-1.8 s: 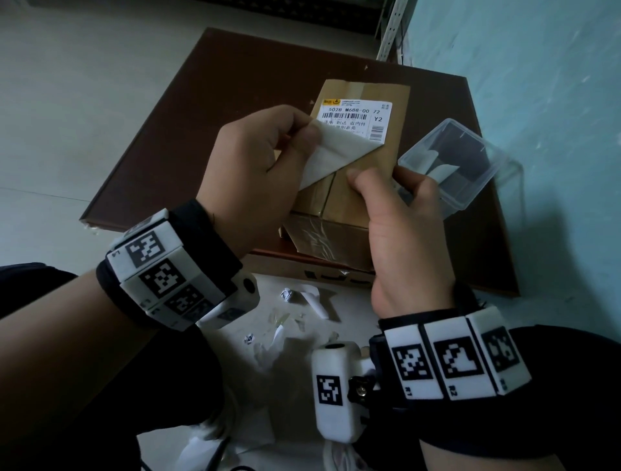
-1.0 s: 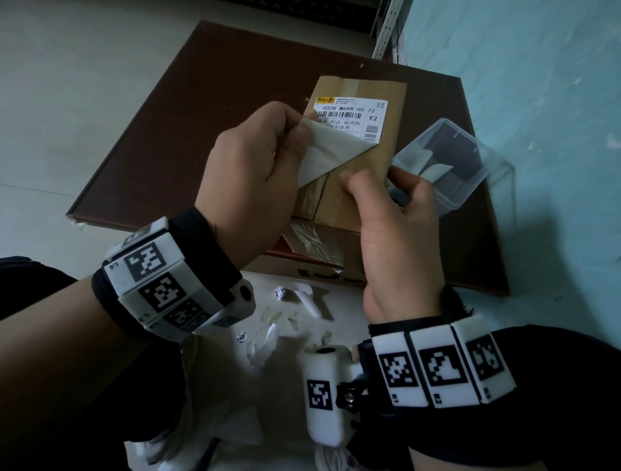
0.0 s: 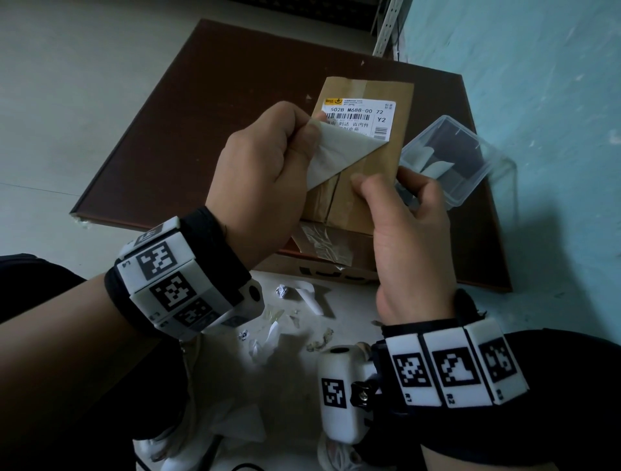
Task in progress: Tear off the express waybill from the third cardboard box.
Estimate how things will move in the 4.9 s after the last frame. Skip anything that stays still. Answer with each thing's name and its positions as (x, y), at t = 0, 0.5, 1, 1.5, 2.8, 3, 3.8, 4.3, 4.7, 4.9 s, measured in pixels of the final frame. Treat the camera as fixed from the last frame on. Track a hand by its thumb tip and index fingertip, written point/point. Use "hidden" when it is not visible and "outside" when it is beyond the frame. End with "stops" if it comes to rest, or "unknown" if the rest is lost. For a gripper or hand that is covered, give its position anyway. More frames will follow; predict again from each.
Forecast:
left hand: (308, 127)/(310, 145) (308, 126)/(311, 146) (303, 126)/(305, 151) (304, 125)/(308, 151) (308, 126)/(308, 155) (307, 128)/(308, 157) (303, 126)/(304, 157) (302, 125)/(301, 157) (304, 125)/(307, 155) (296, 128)/(309, 151)
right hand: (357, 177)/(387, 164) (359, 176)/(388, 164) (360, 177)/(390, 164) (362, 177)/(394, 164) (369, 179)/(401, 169) (370, 178)/(404, 168) (369, 181)/(402, 171) (367, 181)/(400, 171) (370, 181)/(398, 172) (371, 174)/(403, 162)

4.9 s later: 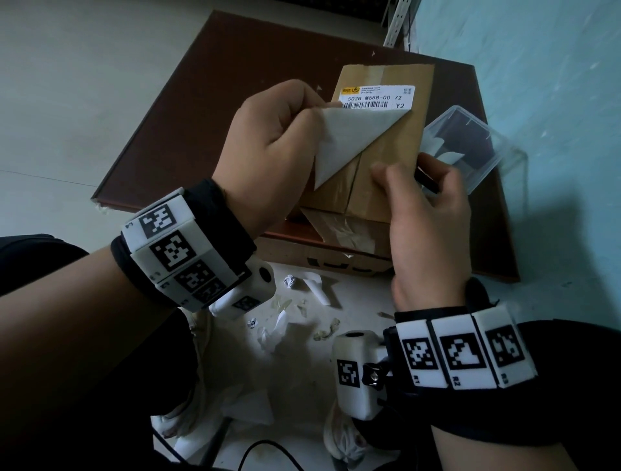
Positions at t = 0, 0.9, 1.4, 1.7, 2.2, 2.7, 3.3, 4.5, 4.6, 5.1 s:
small brown cardboard box: (369, 158) (383, 155) (383, 155) (383, 161) stops
white express waybill: (358, 124) (358, 121) (362, 125) (368, 134) (369, 135) (371, 133) stops
left hand: (310, 114)/(322, 137) (366, 135)/(328, 166) (359, 128)/(342, 162) (363, 135)/(336, 167) (360, 133)/(338, 163) (358, 128)/(344, 153) (357, 124)/(341, 143) (354, 122)/(343, 145) (354, 121)/(343, 145) (353, 124)/(347, 139)
right hand: (382, 160)/(413, 149) (365, 172)/(422, 142) (371, 169)/(434, 133) (385, 152)/(430, 138) (385, 154)/(427, 144) (381, 157)/(423, 148) (381, 157)/(424, 150) (382, 157)/(419, 150) stops

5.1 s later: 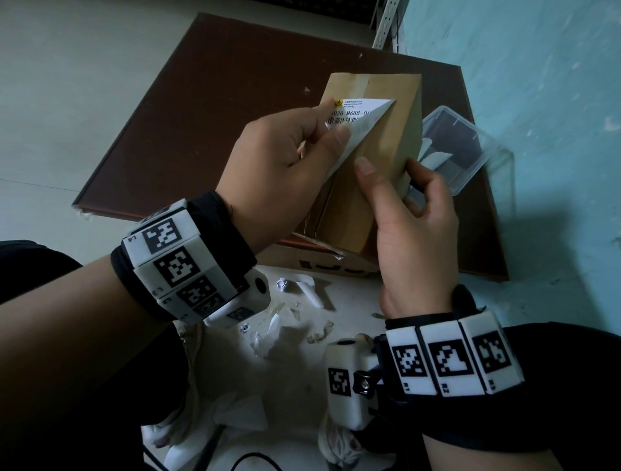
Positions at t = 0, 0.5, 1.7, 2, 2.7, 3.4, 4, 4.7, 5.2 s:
white express waybill: (354, 129) (352, 129) (348, 132) (348, 131) (345, 132) (341, 136) (336, 140) stops
left hand: (336, 124)/(332, 140) (334, 125)/(337, 137) (329, 124)/(324, 144) (330, 123)/(326, 142) (327, 121)/(323, 143) (325, 119)/(312, 153) (323, 119)/(318, 146) (322, 116)/(315, 151) (323, 117)/(313, 157)
right hand: (367, 159)/(403, 152) (368, 162)/(400, 154) (370, 161)/(400, 154) (371, 159)/(399, 155) (372, 161)/(398, 156) (372, 160)/(397, 157) (374, 161)/(394, 160) (380, 160)/(396, 161) (384, 161)/(396, 163)

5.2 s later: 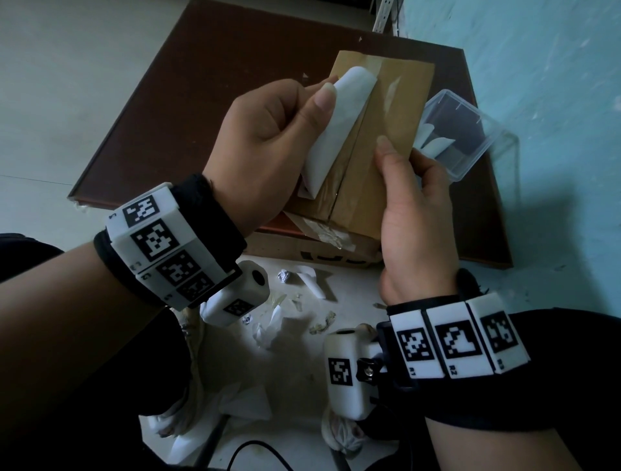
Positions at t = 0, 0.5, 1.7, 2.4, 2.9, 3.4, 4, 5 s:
small brown cardboard box: (362, 151) (363, 145) (365, 186) (369, 176) (365, 172) stops
white express waybill: (336, 123) (334, 115) (366, 134) (364, 123) (363, 120) (359, 118) (357, 116) (350, 113)
left hand: (321, 97)/(311, 140) (319, 87)/(313, 134) (362, 148)/(347, 159) (352, 131)/(337, 141) (352, 125)/(337, 132) (345, 115)/(332, 125) (342, 107)/(331, 120) (332, 104)/(319, 119)
right hand: (385, 143)/(397, 147) (376, 144)/(400, 144) (380, 124)/(442, 149) (375, 127)/(432, 148) (372, 139)/(420, 159) (371, 148)/(406, 152) (377, 138)/(378, 155) (390, 145)/(380, 162)

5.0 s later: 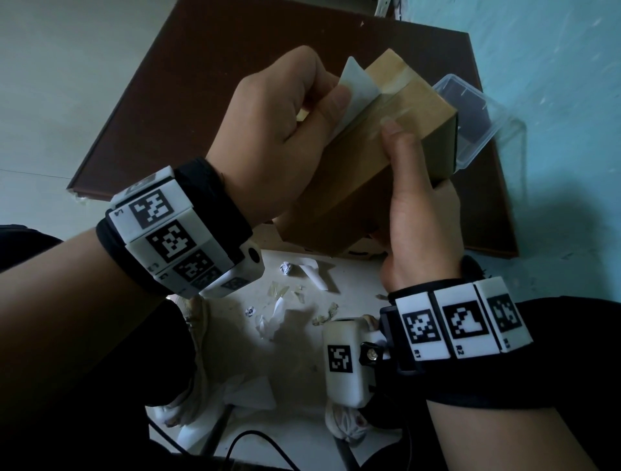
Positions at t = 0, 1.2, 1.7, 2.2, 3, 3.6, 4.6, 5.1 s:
small brown cardboard box: (367, 157) (370, 158) (370, 158) (374, 158) (369, 157) (365, 161) (363, 164) (363, 170)
white express waybill: (354, 95) (344, 94) (342, 87) (348, 94) (340, 87) (327, 96) (318, 102) (313, 106)
left hand: (336, 85)/(322, 103) (317, 78)/(310, 99) (320, 65)/(312, 90) (341, 75)/(309, 132) (332, 64)/(298, 117) (321, 56)/(288, 117) (314, 48)/(285, 115) (311, 54)/(285, 119)
right hand: (398, 126)/(384, 149) (379, 121)/(397, 147) (398, 114)/(405, 164) (402, 114)/(428, 167) (396, 110)/(412, 166) (402, 108)/(404, 162) (398, 117)/(393, 159) (402, 120)/(388, 161)

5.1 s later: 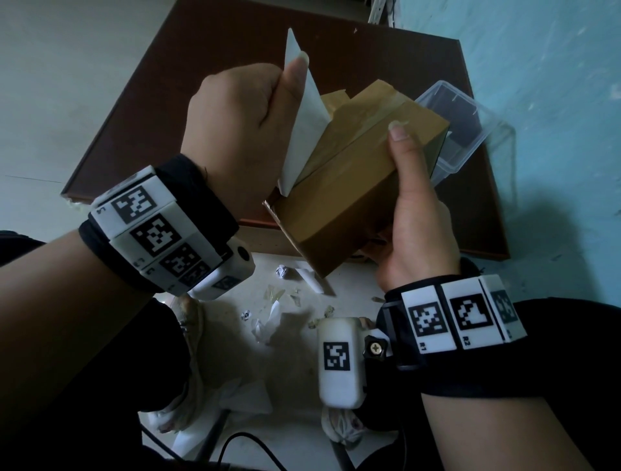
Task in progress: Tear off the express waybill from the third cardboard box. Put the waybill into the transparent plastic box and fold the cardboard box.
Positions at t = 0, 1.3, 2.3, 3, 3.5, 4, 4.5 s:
small brown cardboard box: (355, 176) (347, 182) (353, 176) (355, 175) (341, 199) (350, 176) (338, 175)
white express waybill: (306, 115) (296, 107) (297, 102) (269, 88) (250, 76) (295, 101) (336, 103)
left hand: (303, 65)/(279, 127) (295, 44)/(281, 111) (281, 37)/(269, 115) (247, 19)/(241, 87) (229, 1)/(249, 62) (295, 66)/(292, 107) (355, 121)/(313, 126)
right hand: (392, 127)/(380, 167) (398, 132)/(384, 168) (402, 126)/(394, 174) (405, 134)/(392, 173) (385, 159)/(376, 191) (410, 134)/(387, 189) (382, 120)/(373, 169)

